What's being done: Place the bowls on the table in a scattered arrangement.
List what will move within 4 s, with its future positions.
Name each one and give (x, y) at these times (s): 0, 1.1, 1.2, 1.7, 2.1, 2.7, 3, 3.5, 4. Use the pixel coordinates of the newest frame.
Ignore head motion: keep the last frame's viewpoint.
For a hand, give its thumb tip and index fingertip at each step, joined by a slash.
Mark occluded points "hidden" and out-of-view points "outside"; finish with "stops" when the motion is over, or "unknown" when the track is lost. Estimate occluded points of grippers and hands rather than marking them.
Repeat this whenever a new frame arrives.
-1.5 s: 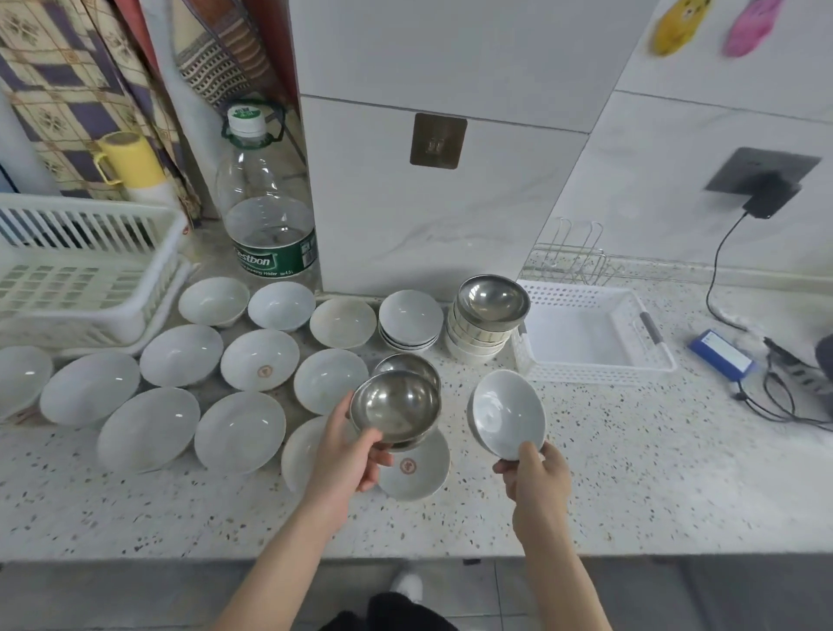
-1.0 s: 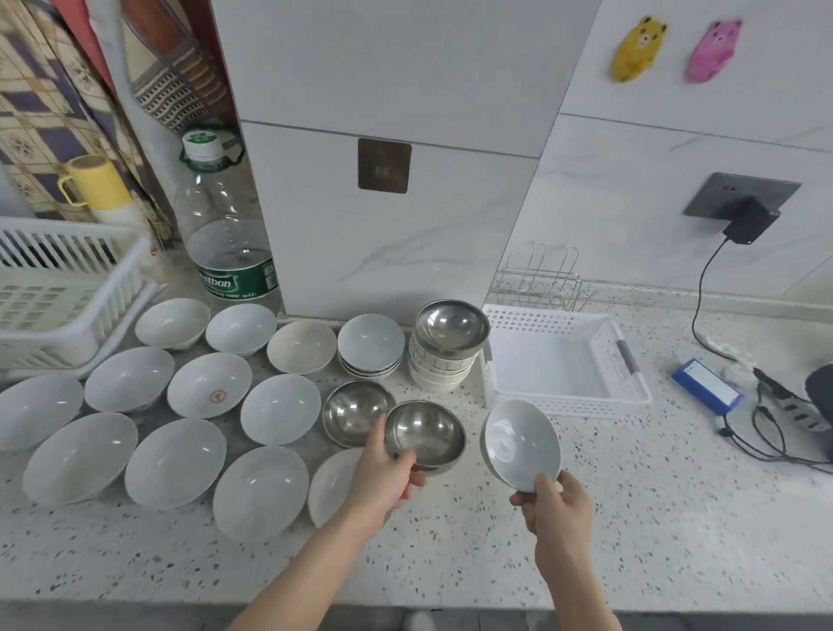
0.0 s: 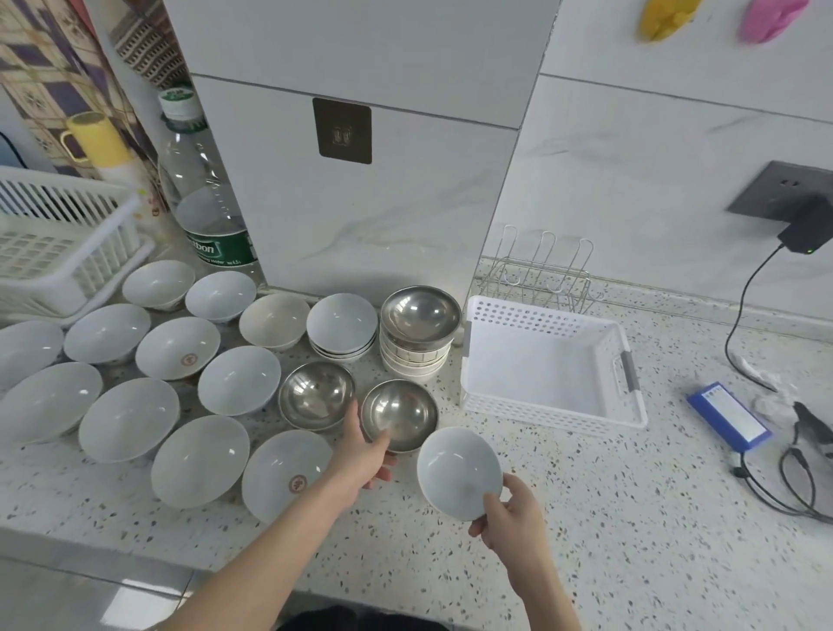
white ceramic bowl: (459, 474) (380, 500) stops
white ceramic bowl: (342, 323) (342, 323) (342, 323) (342, 323) (342, 323) (342, 323) (341, 322) (338, 319) (277, 295)
left hand: (388, 430)/(353, 394) (324, 483)/(316, 476) (320, 481)/(314, 477) (306, 452)/(309, 449) (287, 379)/(287, 378) (319, 331)/(319, 324) (315, 337)/(326, 307) (312, 328)/(323, 295) (262, 321)/(252, 279)
right hand: (491, 500)/(486, 474) (414, 515)/(408, 490) (414, 514)/(408, 489) (408, 487)/(420, 477) (388, 407)/(384, 404) (356, 398)/(342, 399) (356, 405)/(349, 403) (357, 374)/(342, 367) (355, 352)/(348, 361)

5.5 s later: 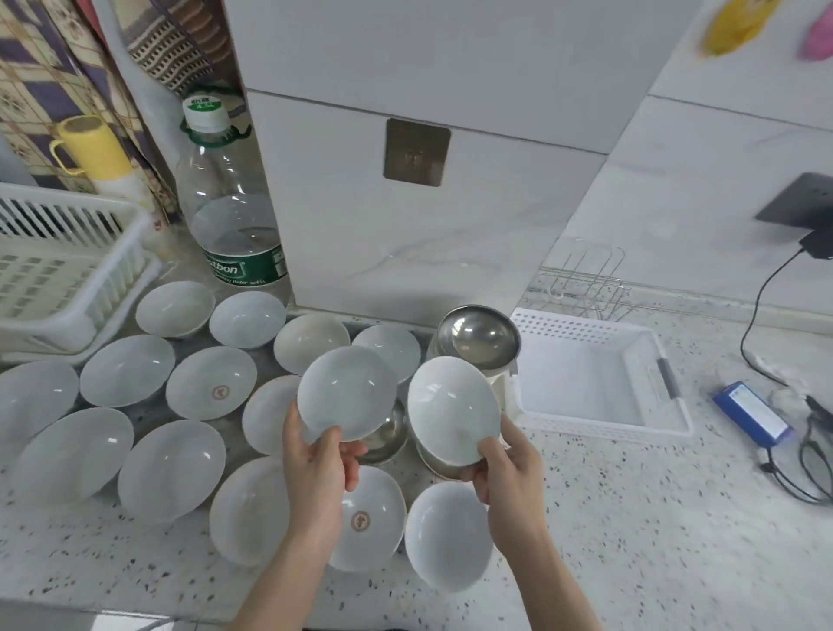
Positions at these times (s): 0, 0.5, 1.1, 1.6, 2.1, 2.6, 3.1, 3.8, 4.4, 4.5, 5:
white ceramic bowl: (346, 393) (433, 434) (453, 465) (468, 476) (535, 523) (550, 555) (543, 560) (538, 556) stops
white ceramic bowl: (453, 410) (560, 470) (528, 462) (524, 457) stops
left hand: (334, 430)/(325, 383) (416, 471)/(410, 426) (432, 503)/(422, 454) (439, 510)/(438, 461) (491, 544)/(499, 488) (541, 571)/(515, 506) (556, 619)/(501, 502) (539, 609)/(502, 505) (454, 367)/(420, 360) (451, 348)/(424, 350) (442, 351)/(445, 330)
right hand: (482, 449)/(466, 409) (596, 503)/(588, 455) (561, 489)/(548, 445) (549, 478)/(548, 445) (589, 498)/(561, 497) (580, 567)/(564, 538) (574, 568)/(554, 542) (568, 566)/(556, 540) (569, 461)/(562, 450) (560, 444)/(552, 434) (548, 430)/(544, 424)

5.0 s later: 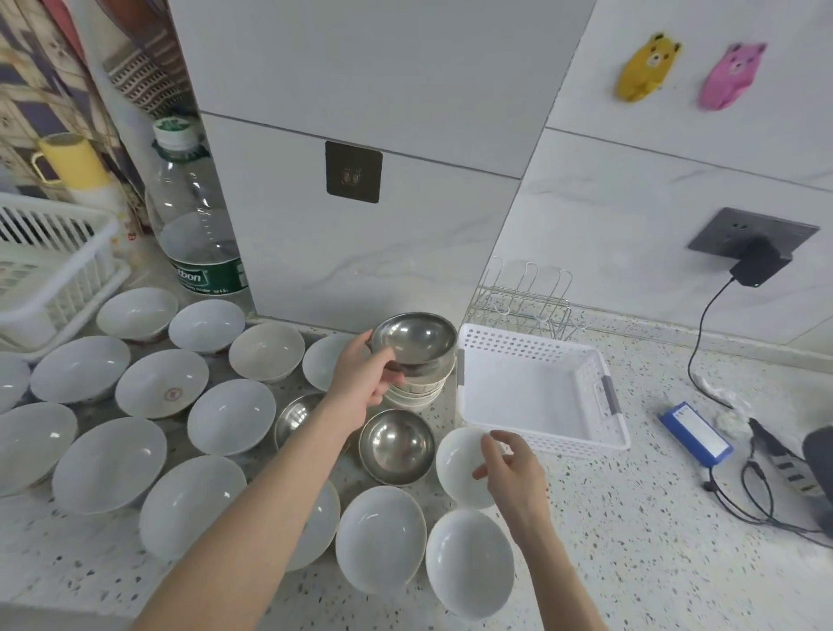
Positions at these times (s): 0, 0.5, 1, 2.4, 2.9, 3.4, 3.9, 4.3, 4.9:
stainless steel bowl: (414, 341) (316, 351) (304, 360) (546, 487) (542, 478) stops
cream bowl with line pattern: (423, 375) (414, 354) (423, 354) (661, 528) (663, 540) (616, 574) (571, 585) (565, 579) (560, 573)
left hand: (390, 356)/(395, 337) (300, 365)/(306, 354) (287, 373)/(292, 362) (539, 501)/(525, 459) (541, 488)/(503, 445) (521, 493)/(517, 485) (496, 495)/(499, 498) (486, 496)/(490, 494) (452, 474)/(454, 470)
right hand: (487, 436)/(486, 431) (433, 364)/(452, 366) (454, 385)/(454, 359) (681, 563)/(672, 524) (688, 576)/(676, 529) (643, 585)/(620, 536) (595, 584)/(574, 539) (592, 583)/(572, 535) (595, 558)/(591, 534)

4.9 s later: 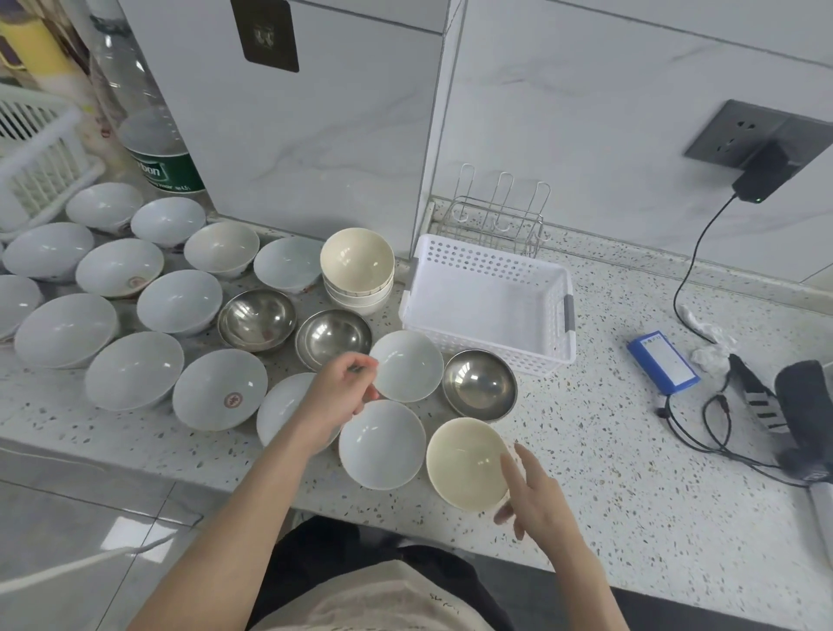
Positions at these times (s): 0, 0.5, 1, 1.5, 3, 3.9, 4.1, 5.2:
cream bowl with line pattern: (357, 260) (357, 260) (362, 265) (356, 261) (307, 268) (469, 376) (476, 379) (547, 432)
small cream bowl: hidden hidden hidden hidden (457, 266) (569, 404) (561, 405) (558, 399)
left hand: (372, 364)/(378, 363) (332, 286)/(306, 283) (331, 277)/(337, 247) (321, 270)/(341, 242) (295, 298)/(297, 270) (446, 411)/(457, 366) (456, 415)/(466, 376) (512, 452)/(518, 389)
right hand: (505, 453)/(515, 437) (448, 356)/(447, 342) (408, 362)/(408, 353) (403, 343)/(399, 334) (464, 314)/(465, 288) (586, 448)/(595, 405) (583, 445)/(587, 397) (617, 437)/(590, 443)

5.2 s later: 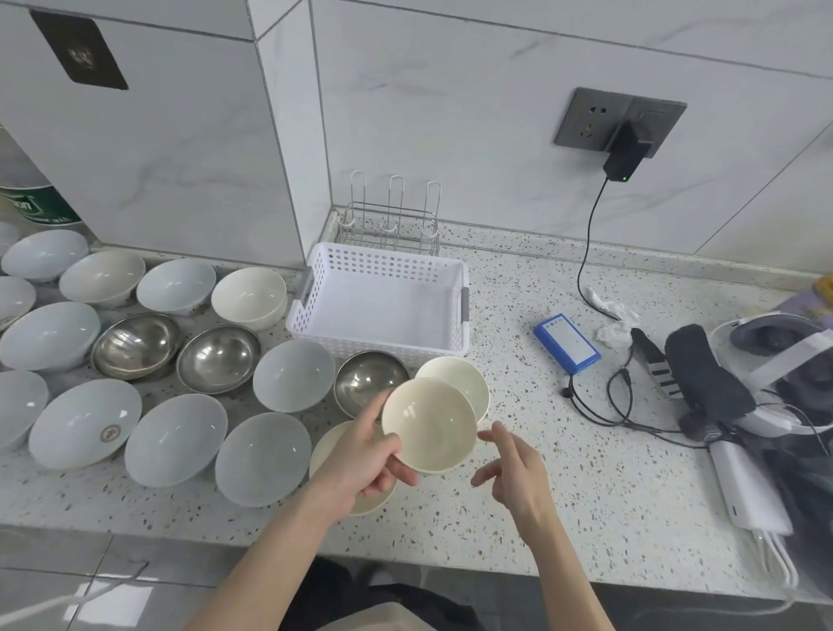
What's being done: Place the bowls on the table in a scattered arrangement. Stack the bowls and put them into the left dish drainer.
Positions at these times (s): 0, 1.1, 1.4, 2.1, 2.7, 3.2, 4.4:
cream bowl with line pattern: (428, 424) (460, 481) (457, 479) (456, 480) (453, 478) (453, 478) hidden
left hand: (392, 449)/(398, 385) (457, 527)/(428, 432) (454, 523)/(429, 433) (453, 526)/(419, 431) (321, 432)/(331, 421) outside outside
right hand: (495, 420)/(476, 430) (489, 501)/(482, 478) (486, 501)/(478, 477) (485, 492)/(477, 475) (488, 428)/(485, 413) (32, 433)/(25, 424) outside

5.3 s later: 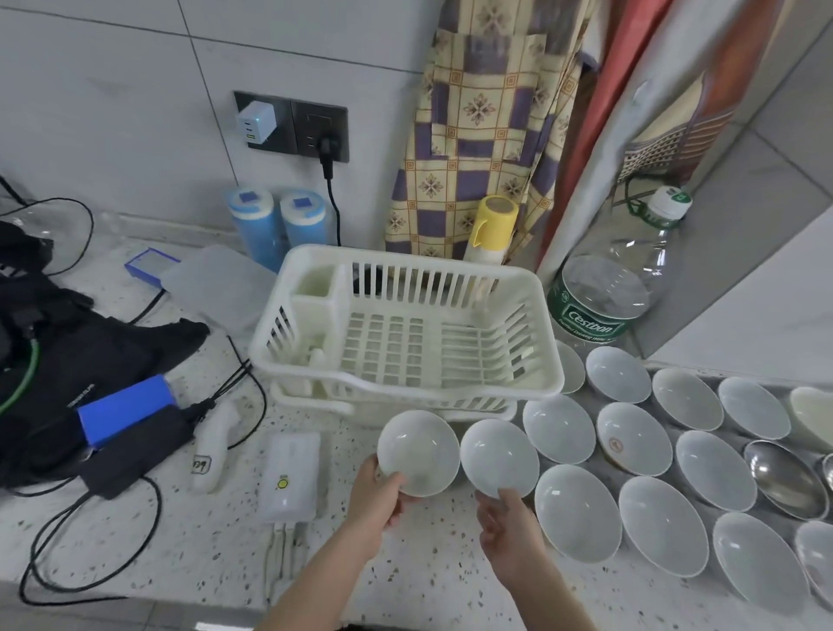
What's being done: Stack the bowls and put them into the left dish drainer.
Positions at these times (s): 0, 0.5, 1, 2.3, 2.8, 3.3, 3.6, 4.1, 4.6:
white ceramic bowl: (418, 453) (387, 427) (315, 325) (361, 270) (373, 289) (376, 290) (378, 297) (377, 307) (375, 307)
white ceramic bowl: (500, 458) (502, 468) (464, 312) (376, 314) (373, 320) (373, 320) (373, 320) hidden hidden
left hand: (397, 489)/(395, 454) (355, 462)/(363, 427) (293, 354)/(301, 333) (337, 286)/(346, 284) (345, 298)/(352, 301) (355, 283)/(359, 280) (352, 294)/(350, 276) (350, 316)/(350, 289) (352, 316)/(351, 292)
right hand: (494, 493)/(484, 491) (499, 518)/(507, 519) (482, 351)/(474, 351) (409, 317)/(406, 326) (403, 302)/(402, 296) (407, 301)/(404, 295) (410, 303)/(409, 296) (409, 311)/(408, 301) (401, 311)/(405, 308)

